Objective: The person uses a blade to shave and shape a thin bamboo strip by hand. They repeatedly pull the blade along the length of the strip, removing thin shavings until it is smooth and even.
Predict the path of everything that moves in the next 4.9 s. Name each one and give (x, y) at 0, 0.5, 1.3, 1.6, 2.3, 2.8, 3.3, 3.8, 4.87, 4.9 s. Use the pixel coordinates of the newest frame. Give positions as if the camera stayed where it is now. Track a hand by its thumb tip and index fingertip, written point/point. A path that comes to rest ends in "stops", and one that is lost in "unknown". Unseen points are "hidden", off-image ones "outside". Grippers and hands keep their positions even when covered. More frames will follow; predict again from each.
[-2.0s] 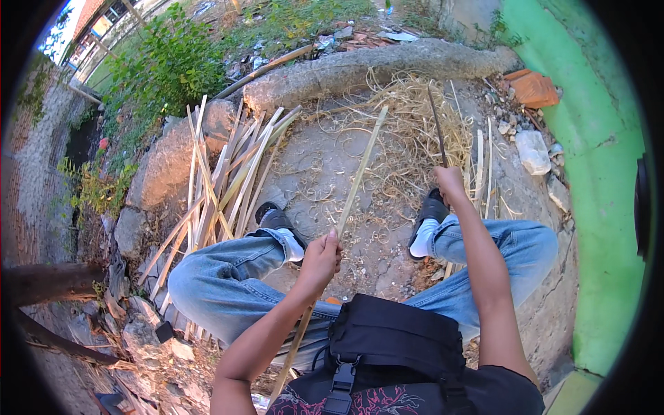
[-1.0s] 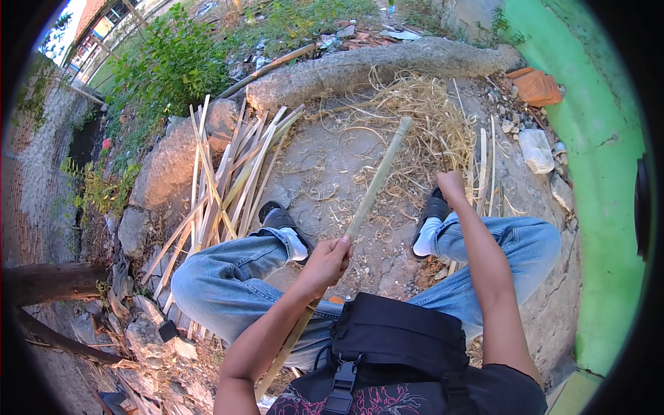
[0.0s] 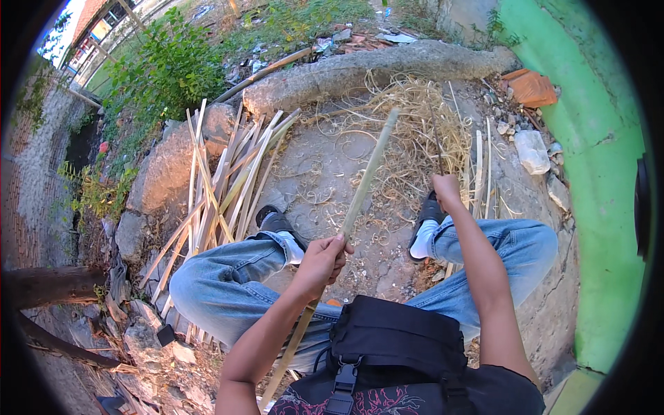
long thin bamboo strip: (341, 237) (339, 229) (341, 229) (346, 234) (346, 248) (339, 244) (320, 210) (248, 65) (387, 178) (386, 177)
long dark knife: (439, 156) (321, 206) (421, 124) (363, 166) (395, 146) (394, 138) (402, 120) (422, 122) (481, 122) (480, 119)
left hand: (342, 231)/(349, 251) (339, 228)/(348, 243) (339, 226)/(348, 239) (348, 230)/(355, 243) (349, 244)/(350, 258) (342, 238)/(346, 249) (326, 204)/(332, 212) (252, 66)/(247, 66) (396, 255)/(390, 236) (398, 271)/(391, 248)
right hand: (434, 177)/(435, 185) (376, 226)/(384, 226) (426, 168)/(428, 179) (394, 201)/(400, 207) (423, 178)/(429, 180) (405, 171)/(413, 182) (393, 180)/(405, 192) (404, 165)/(401, 181) (445, 130)/(433, 138) (446, 130)/(434, 137)

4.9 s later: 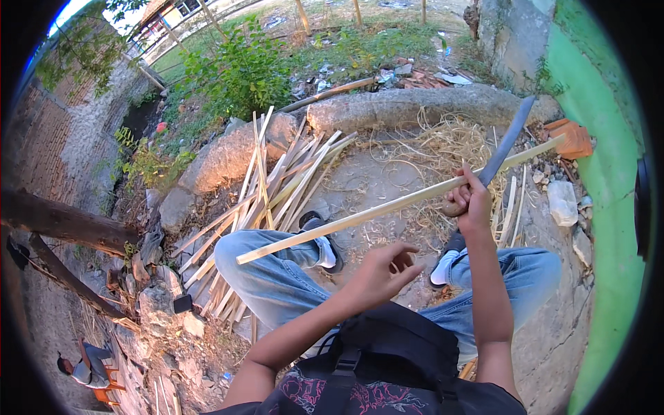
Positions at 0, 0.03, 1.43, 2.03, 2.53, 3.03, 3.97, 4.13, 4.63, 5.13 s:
long thin bamboo strip: (415, 197) (414, 197) (378, 215) (386, 205) (385, 202) (385, 200) (383, 197) (384, 205) (387, 206) (393, 196)
long dark knife: (498, 158) (497, 155) (386, 199) (356, 222) (380, 199) (381, 197) (362, 216) (385, 193) (396, 182) (393, 175)
left hand: (410, 256)/(408, 241) (410, 270)/(408, 252) (369, 237)/(377, 244) (369, 235)/(373, 246) (368, 234)/(370, 248) (365, 236)/(365, 247) (365, 235)/(366, 247) (367, 234)/(367, 246) (370, 238)/(369, 250) (371, 235)/(373, 247)
right hand: (467, 163)/(456, 168) (468, 162)/(458, 168) (405, 220)/(415, 221) (386, 238)/(407, 251) (405, 217)/(423, 224) (402, 217)/(418, 227) (393, 230)/(413, 237) (402, 214)/(421, 227) (413, 205)/(428, 223) (414, 201)/(426, 219)

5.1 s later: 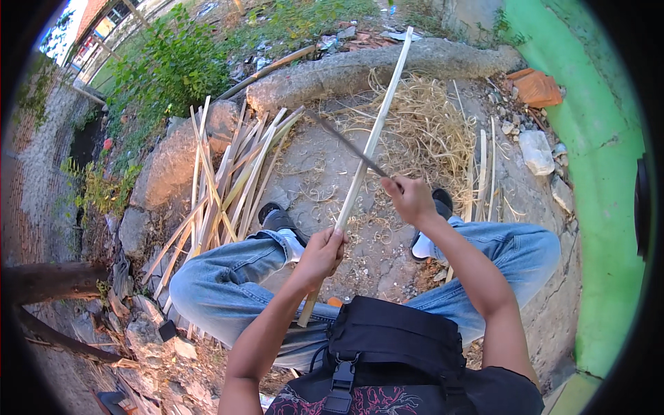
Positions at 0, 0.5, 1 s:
long dark knife: (355, 150) (337, 184) (350, 169)
right hand: (385, 177)/(400, 194) (364, 204)/(387, 214) (373, 193)/(396, 204)

